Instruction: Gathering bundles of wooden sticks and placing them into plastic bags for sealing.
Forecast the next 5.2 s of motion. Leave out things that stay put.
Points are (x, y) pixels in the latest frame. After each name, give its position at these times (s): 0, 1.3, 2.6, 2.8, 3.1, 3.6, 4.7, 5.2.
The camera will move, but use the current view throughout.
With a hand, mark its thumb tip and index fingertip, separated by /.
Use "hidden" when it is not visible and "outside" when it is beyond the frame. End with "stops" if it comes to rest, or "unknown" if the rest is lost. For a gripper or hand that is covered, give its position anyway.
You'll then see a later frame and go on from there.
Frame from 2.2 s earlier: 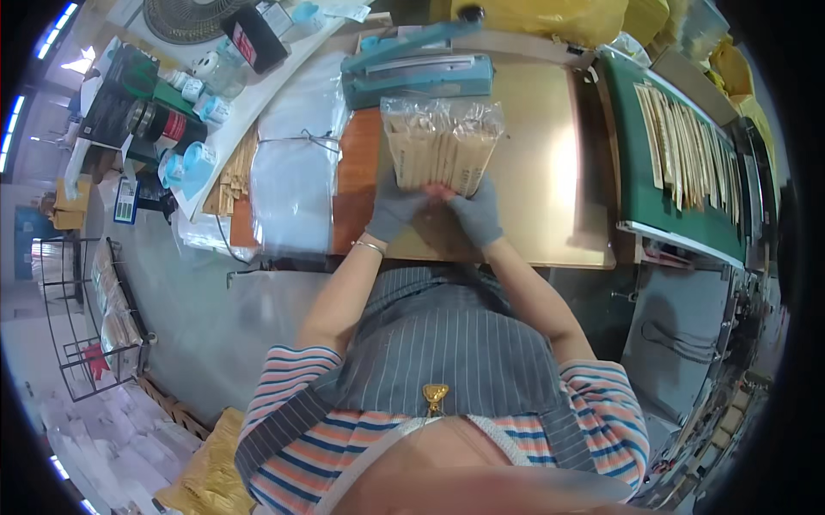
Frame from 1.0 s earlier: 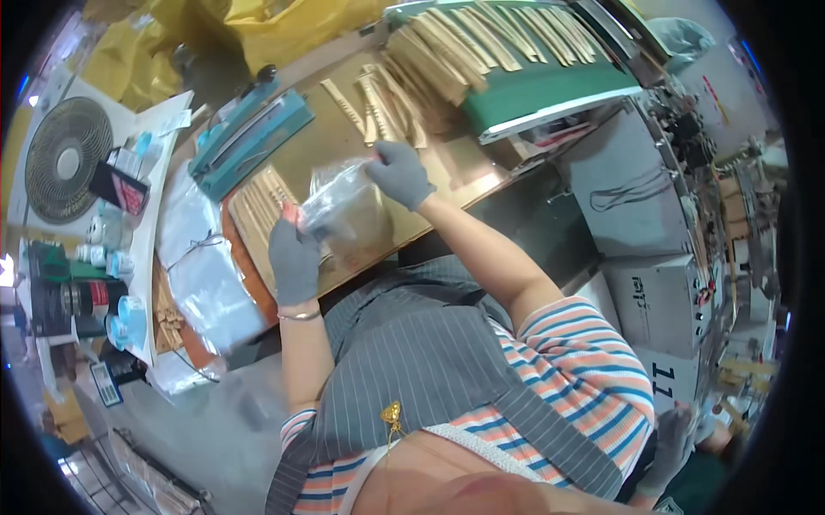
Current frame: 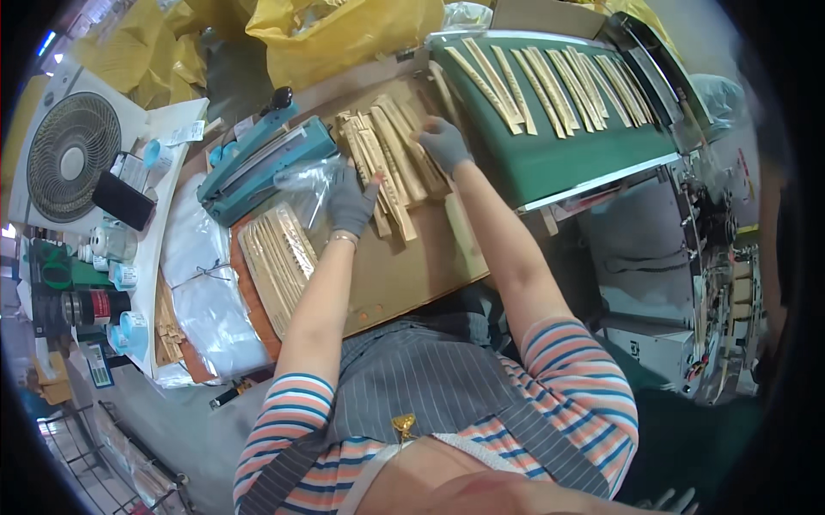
small clear plastic bag: (307, 187) (306, 187) (316, 194) (315, 193) (283, 168) (292, 240) (352, 293) (360, 152)
bundle of paper-wrapped wooden sticks: (391, 161) (398, 152) (404, 157) (379, 188) (350, 162) (342, 265) (373, 312) (360, 144)
left hand: (380, 176)/(351, 159) (379, 177)/(350, 160) (371, 147)/(349, 151) (355, 149)/(364, 159) (363, 203)/(329, 155) (360, 296)/(359, 239) (388, 356)/(367, 358) (284, 148)/(270, 141)
right hand: (411, 135)/(422, 124) (439, 232)/(442, 219) (418, 103)/(446, 111) (362, 157)/(373, 155) (360, 189)/(348, 155) (325, 295)/(323, 206) (398, 310)/(399, 291) (395, 107)/(389, 107)

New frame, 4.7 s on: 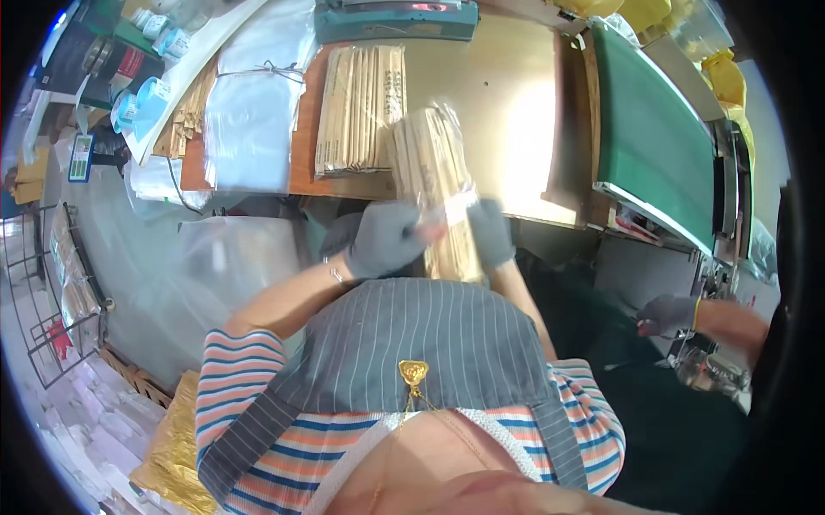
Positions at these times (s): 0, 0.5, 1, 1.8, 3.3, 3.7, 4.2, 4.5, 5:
bagged pack of wrapped sticks: (360, 111) (360, 111) (360, 111) (360, 111) (339, 189) (190, 320) (227, 288) hidden hidden
small clear plastic bag: (429, 161) (538, 46) (526, 75) (421, 79) (343, 129) (161, 297) hidden hidden hidden
bundle of paper-wrapped wooden sticks: (437, 191) (539, 42) (520, 82) (418, 89) (346, 132) (163, 298) hidden hidden hidden
large translucent plastic sack: (236, 268) (236, 268) (236, 268) (236, 268) (236, 268) (266, 297) (225, 283) (204, 298) hidden
left hand: (441, 237)/(411, 231) (460, 0)/outside (490, 3)/(485, 7) (428, 65)/(422, 55) (325, 133)/(316, 112) (241, 341)/(236, 349) (231, 359)/(232, 369) (237, 239)/(239, 236) (432, 101)/(418, 76)
right hand: (456, 205)/(462, 189) (604, 37)/(601, 34) (602, 64)/(599, 60) outside (378, 130)/(356, 123) (186, 301)/(157, 275) (203, 242)/(159, 222) (302, 174)/(302, 134) (477, 168)/(490, 149)

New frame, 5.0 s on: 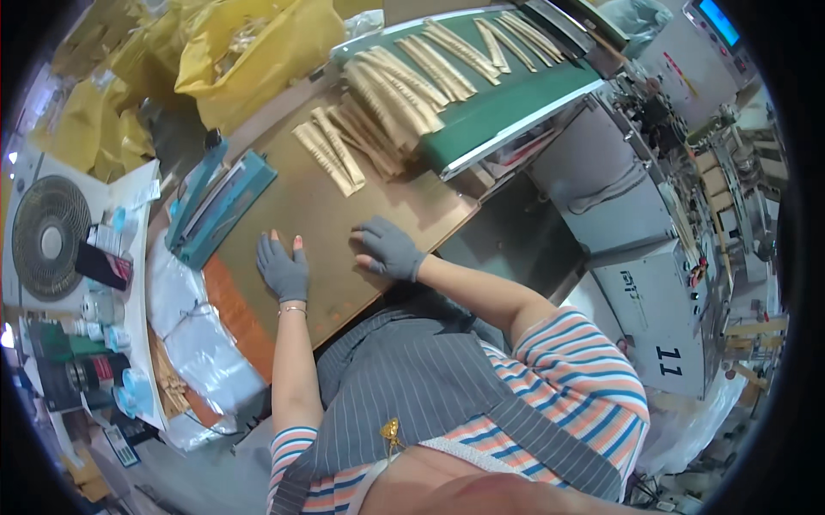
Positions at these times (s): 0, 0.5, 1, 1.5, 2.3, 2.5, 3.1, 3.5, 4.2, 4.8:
bundle of paper-wrapped wooden sticks: (365, 129) (365, 129) (365, 129) (365, 129) (314, 171) (325, 167) (321, 163) (326, 171) (265, 231) (317, 344)
left hand: (295, 241)/(271, 233) (288, 241)/(266, 234) (291, 238)/(271, 230) (300, 236)/(278, 228) (312, 208)/(287, 198) (313, 210)/(287, 196) (314, 209)/(288, 195) (296, 165)/(292, 174) (313, 262)/(248, 202) (305, 323)/(303, 305)
right hand: (358, 259)/(356, 235) (338, 266)/(341, 243) (341, 264)/(341, 241) (340, 253)/(342, 225) (347, 113)/(339, 114) (464, 28)/(433, 27) (416, 92)/(422, 69) (332, 121)/(366, 119) (295, 249)/(275, 155) (279, 278)/(275, 285)

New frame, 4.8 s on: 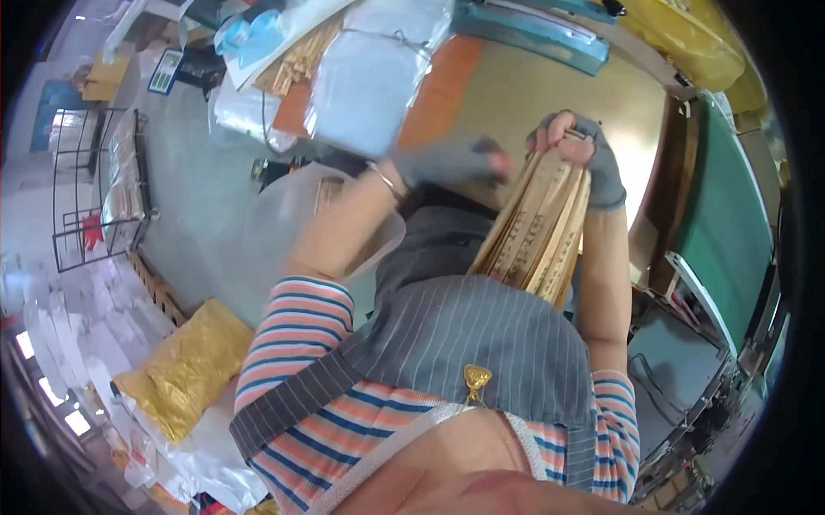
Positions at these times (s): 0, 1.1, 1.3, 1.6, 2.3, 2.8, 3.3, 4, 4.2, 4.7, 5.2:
bundle of paper-wrapped wooden sticks: (539, 225) (533, 238) (547, 218) (560, 199) (617, 117) (573, 115) (532, 86) (526, 86) (514, 99) (500, 97) (500, 97)
small clear plastic bag: hidden (567, 97) (591, 128) (561, 178) (626, 113) (577, 106) (532, 79) (527, 84) (517, 91) (501, 93) (501, 93)
large translucent plastic sack: (303, 219) (303, 219) (303, 219) (303, 219) (303, 219) (303, 219) (303, 219) (303, 219) (303, 219) (383, 216) (310, 246)
teal heat sealer lever: (567, 5) (567, 5) (567, 5) (567, 5) (567, 5) (567, 5) outside (528, 9) outside stops
left hand: (504, 181)/(509, 166) (607, 141)/(577, 139) (545, 182)/(519, 184) (561, 173)/(545, 163) (601, 46)/(601, 47) (592, 96)/(585, 66) (526, 42)/(527, 48) (521, 44)/(518, 46) (507, 54)/(500, 49) (364, 271)/(355, 271) (259, 269)/(265, 274)
right hand: (571, 146)/(553, 140) (596, 137)/(581, 110) (588, 179)/(552, 154) (592, 176)/(602, 174) (691, 111)/(689, 105) (617, 47)/(620, 63) outside (587, 20)/(598, 27) (583, 103)/(604, 93) (397, 260)/(390, 248) (378, 217)/(374, 208)

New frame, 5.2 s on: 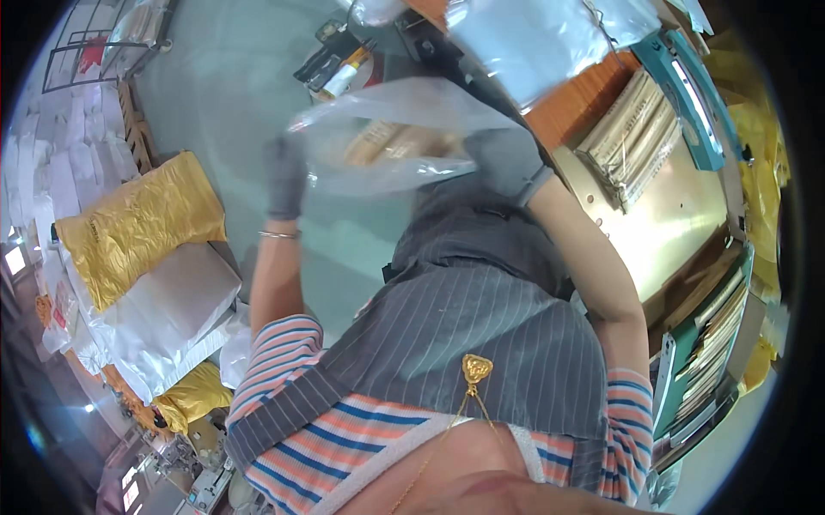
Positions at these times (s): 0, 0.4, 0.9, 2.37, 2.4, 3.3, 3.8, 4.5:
bundle of paper-wrapped wooden sticks: (709, 348) (709, 348) (709, 348) (709, 348) (709, 348) (681, 205) (681, 214) (657, 199)
small clear plastic bag: hidden hidden hidden (656, 161) (657, 165) (667, 135) (669, 145) (670, 149)
large translucent plastic sack: (387, 139) (344, 121) (343, 86) (363, 51) stops
left hand: (296, 134)/(298, 144) (262, 86)/(262, 106) (268, 44)/(257, 38) (654, 185)/(645, 181) (660, 186)/(651, 183) (680, 199)/(688, 165) (683, 215)/(688, 173) (704, 208)/(692, 190)
right hand: (473, 150)/(472, 138) (414, 120)/(414, 120) (434, 137)/(430, 100) (661, 214)/(655, 200) (664, 217)/(658, 210) (738, 269)/(733, 263) (712, 289)/(724, 301) (705, 214)/(695, 199)

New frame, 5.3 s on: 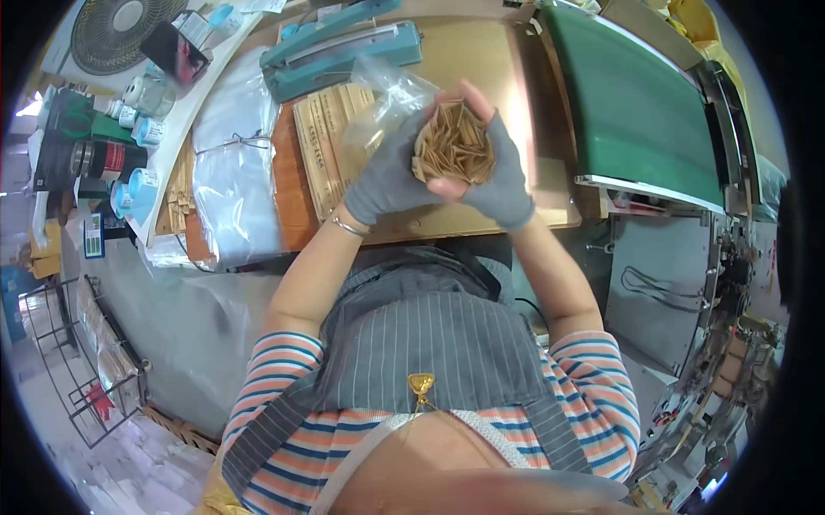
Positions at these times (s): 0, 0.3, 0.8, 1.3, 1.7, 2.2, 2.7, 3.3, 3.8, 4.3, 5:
bundle of paper-wrapped wooden sticks: (333, 144) (333, 144) (333, 144) (333, 144) (333, 144) (333, 144) (333, 144) (333, 144) (333, 144) (260, 289) hidden
small clear plastic bag: (333, 142) (333, 142) (333, 142) (333, 142) (333, 142) (333, 142) (333, 142) (333, 142) (333, 142) (260, 289) hidden
bundle of paper-wrapped wooden sticks: (454, 144) (438, 229) (425, 255) (423, 216) (465, 85) (468, 98) (369, 126) (355, 117) (362, 113) (246, 231) (256, 327)
small clear plastic bag: (384, 100) (383, 106) (380, 119) (411, 184) (471, 92) (475, 90) (370, 113) (355, 114) (361, 110) (237, 220) (256, 327)
large translucent plastic sack: (206, 328) (206, 328) (206, 328) (206, 328) (206, 328) (206, 328) (206, 328) (206, 328) (206, 328) (206, 328) (250, 337)
left hand: (460, 190)/(448, 111) (435, 160)/(465, 160) (428, 185)/(440, 156) (433, 257)/(406, 259) (415, 67)/(406, 67) (426, 47)/(429, 48) (373, 100)/(368, 80) (346, 92)/(340, 92) (311, 132)/(302, 140) (199, 255)/(188, 235) (234, 405)/(252, 408)
right hand: (434, 190)/(465, 82) (425, 144)/(413, 121) (415, 125)/(390, 112) (456, 220)/(457, 216) (540, 59)/(541, 53) (562, 59)/(560, 34) (408, 11)/(425, 8) (388, 11)/(397, 11) (384, 50)/(417, 34) (253, 231)/(246, 211) (244, 273)/(233, 280)

